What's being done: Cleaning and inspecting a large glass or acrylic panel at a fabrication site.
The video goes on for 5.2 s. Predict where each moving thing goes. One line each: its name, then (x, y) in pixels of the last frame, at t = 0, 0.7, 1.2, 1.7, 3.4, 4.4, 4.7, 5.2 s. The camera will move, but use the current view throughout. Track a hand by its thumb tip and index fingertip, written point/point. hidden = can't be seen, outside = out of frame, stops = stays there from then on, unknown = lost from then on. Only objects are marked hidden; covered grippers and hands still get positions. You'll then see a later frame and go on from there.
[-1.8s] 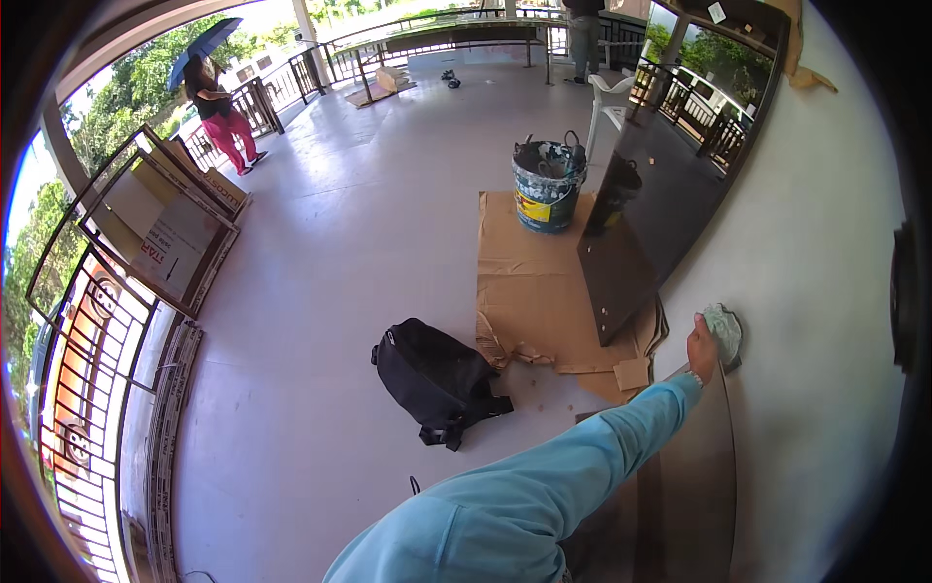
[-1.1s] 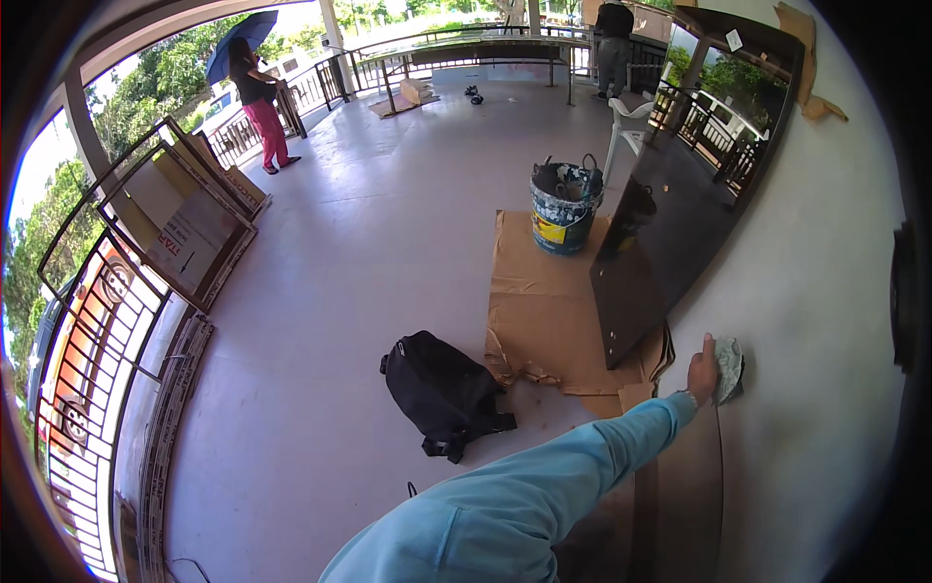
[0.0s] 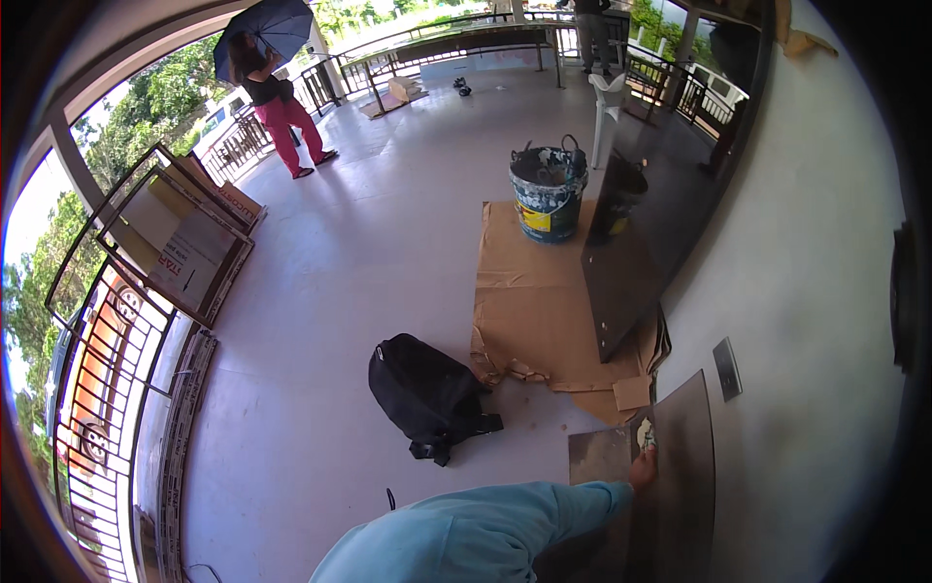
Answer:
green patterned cleaning rag: (645, 434) (628, 545) (665, 368) (682, 387) (628, 332) stops
tinted glass panel: (673, 510) (672, 532) (673, 531) (669, 522) (624, 510) (615, 489) stops
left hand: (652, 444)/(651, 443) (631, 533)/(633, 545) (652, 364)/(663, 378) (675, 351)/(682, 363) (612, 334)/(615, 330) (603, 336)/(607, 338) (625, 385)/(617, 338) (615, 356)/(610, 334)
right hand: outside outside outside outside (641, 517)/(641, 513) (621, 417)/(623, 410) stops

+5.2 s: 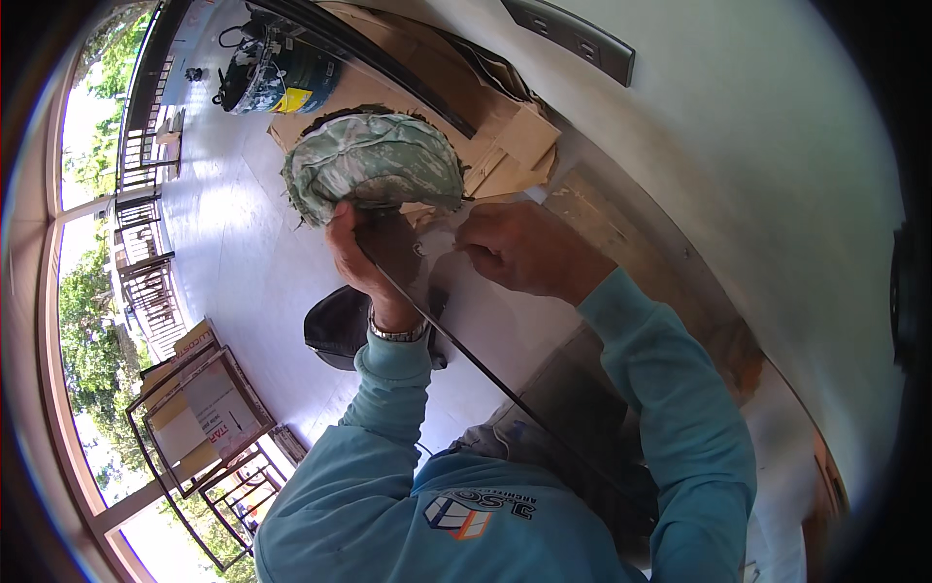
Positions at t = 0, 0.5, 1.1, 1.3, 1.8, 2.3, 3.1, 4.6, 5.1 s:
green patterned cleaning rag: (373, 162) (370, 162) (369, 164) (365, 166) (368, 168) (368, 175) (366, 175) (304, 145) (298, 142)
tinted glass panel: (549, 350) (547, 350) (551, 340) (541, 339) (532, 315) (530, 315) (526, 317) (592, 370) (588, 363)
left hand: (373, 220)/(348, 201) (350, 217)/(356, 201) (335, 222)/(352, 204) (332, 231)/(348, 212) (373, 237)/(337, 215) (334, 253)/(344, 222) (355, 247)/(329, 223) (318, 175)/(303, 168) (307, 165)/(283, 165)
right hand: (475, 252)/(468, 244) (474, 255)/(469, 245) (597, 196)/(593, 196) (575, 215)/(579, 220) (548, 219)/(546, 219) (550, 223)/(551, 222) (552, 221)/(555, 220) (727, 549)/(729, 544) (725, 536)/(725, 534)

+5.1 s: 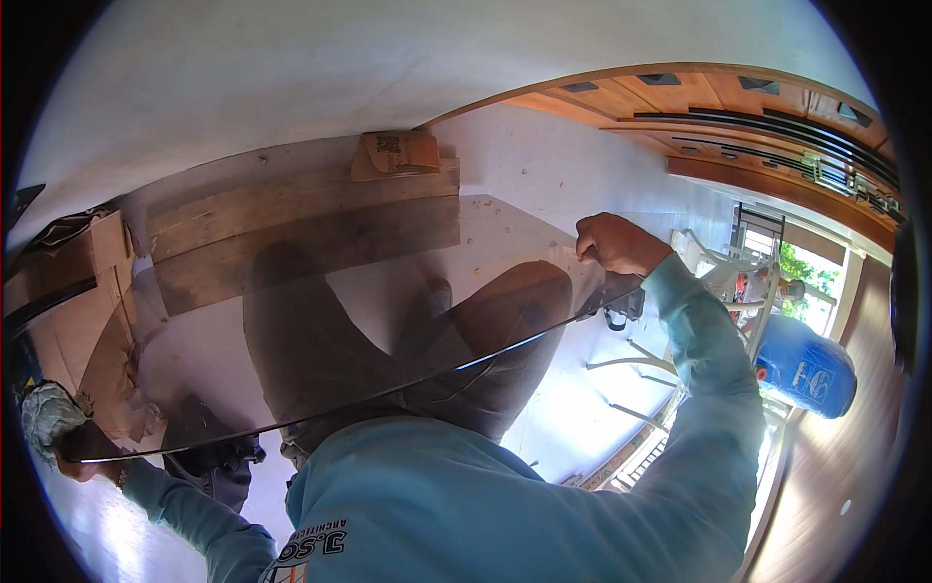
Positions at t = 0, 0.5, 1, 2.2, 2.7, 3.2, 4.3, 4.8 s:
left hand: (63, 423)/(58, 440) (66, 414)/(60, 431) (65, 434)/(58, 439) (81, 453)/(70, 449) (101, 473)/(86, 468) (110, 478)/(99, 476) stops
right hand: (586, 257)/(584, 256) (591, 260)/(590, 259) (585, 256)/(581, 256) (589, 229)/(589, 232) (505, 205)/(499, 206) stops

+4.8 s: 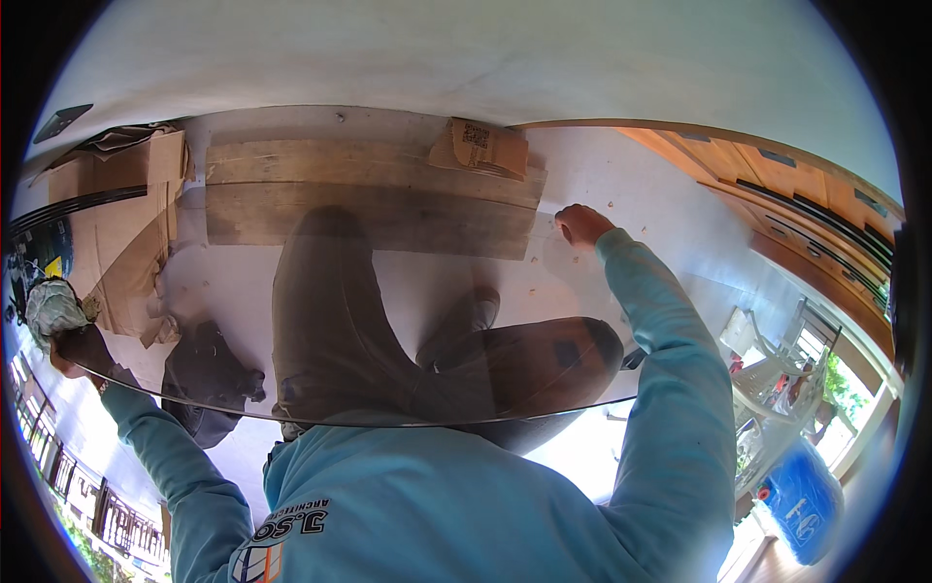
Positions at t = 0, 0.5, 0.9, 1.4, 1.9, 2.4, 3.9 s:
green patterned cleaning rag: (54, 309) (53, 307) (54, 289) (56, 287) (61, 287) (68, 282) (59, 286)
tinted glass panel: (371, 289) (370, 293) (379, 279) (378, 273) (380, 269) (385, 267) (373, 266)
left hand: (99, 372)/(92, 370) (93, 366)/(86, 363) (90, 352)/(83, 349) (96, 351)/(90, 347) (105, 360)/(98, 355) (99, 359)/(92, 352) (91, 341)/(86, 334)
right hand: (569, 229)/(563, 226) (633, 246)/(638, 243) (663, 297)/(659, 293) (651, 323)/(648, 319) stops

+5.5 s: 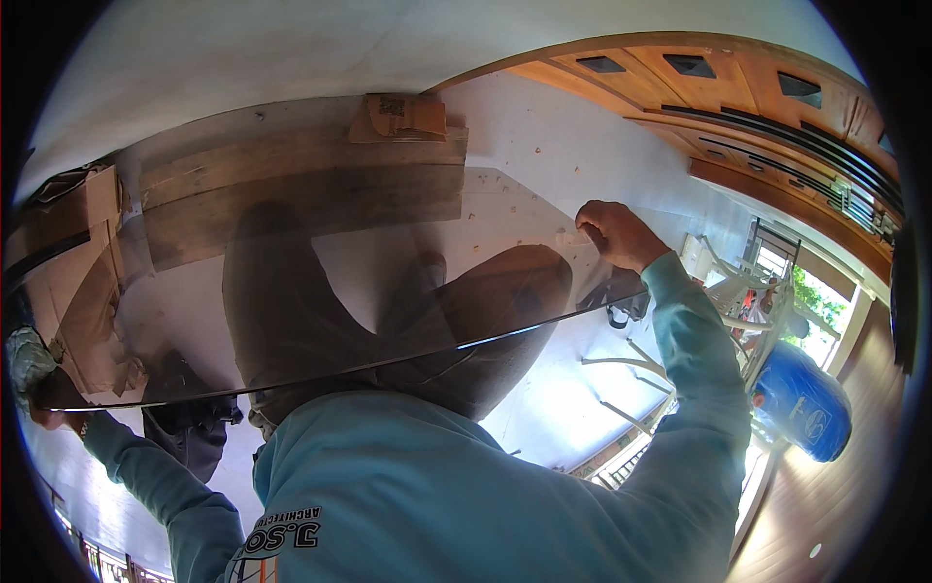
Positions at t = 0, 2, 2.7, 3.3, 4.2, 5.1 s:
green patterned cleaning rag: (29, 360) (33, 282) (39, 288) (317, 307) (560, 237) (480, 180)
tinted glass panel: (320, 267) (258, 239) (216, 262) (327, 283) (357, 266) (395, 233)
left hand: (74, 389)/(69, 383) (37, 335)/(25, 331) (49, 335)/(26, 304) (282, 354)/(211, 325) (281, 385)/(204, 347) (262, 389)/(182, 344)
right hand: (600, 237)/(596, 233) (639, 253)/(638, 243) (410, 301)/(423, 213) (370, 338)/(342, 293) (585, 267)/(585, 263) (502, 187)/(493, 186)

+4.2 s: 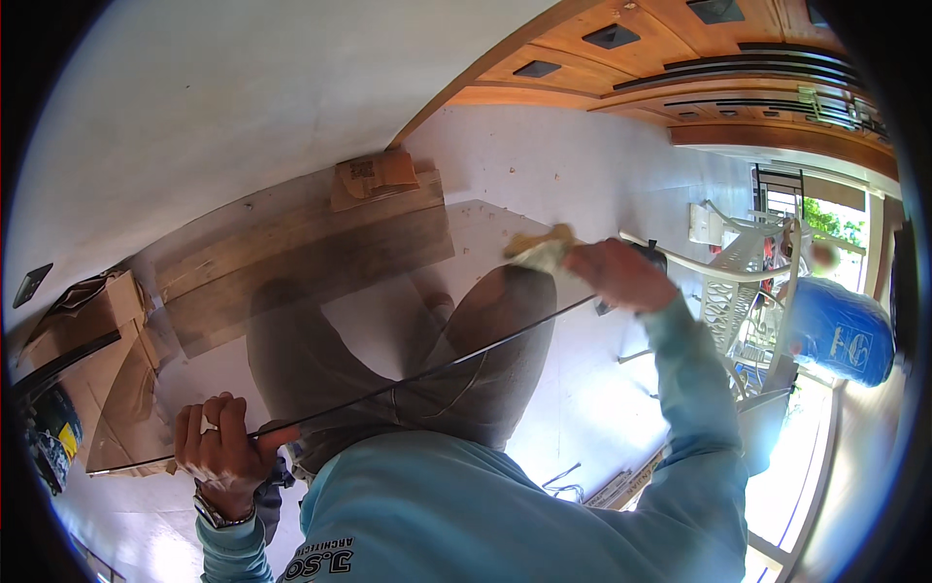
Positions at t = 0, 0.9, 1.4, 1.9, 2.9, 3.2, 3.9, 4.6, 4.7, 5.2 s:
green patterned cleaning rag: (540, 249) (466, 215) (434, 214) (470, 228) (453, 226) (454, 225) (489, 225) (478, 216) stops
tinted glass panel: (347, 321) (383, 286) (395, 307) (391, 318) (332, 325) (328, 324) (312, 327) (302, 330) (298, 330) (290, 335)
left hand: (297, 427)/(234, 406) (280, 431)/(216, 405) (260, 446)/(202, 420) (270, 459)/(207, 428) (320, 457)/(231, 423) (319, 458)/(230, 426) (306, 453)/(235, 431) (313, 471)/(237, 434) (317, 470)/(236, 428) (318, 459)/(239, 421)
right hand: (570, 271)/(574, 267) (487, 216)/(482, 217) (440, 221)/(438, 221) (466, 229)/(459, 223) (445, 224)/(439, 219) (450, 225)/(442, 221) (469, 229)/(463, 222) (460, 222)/(455, 220) stops

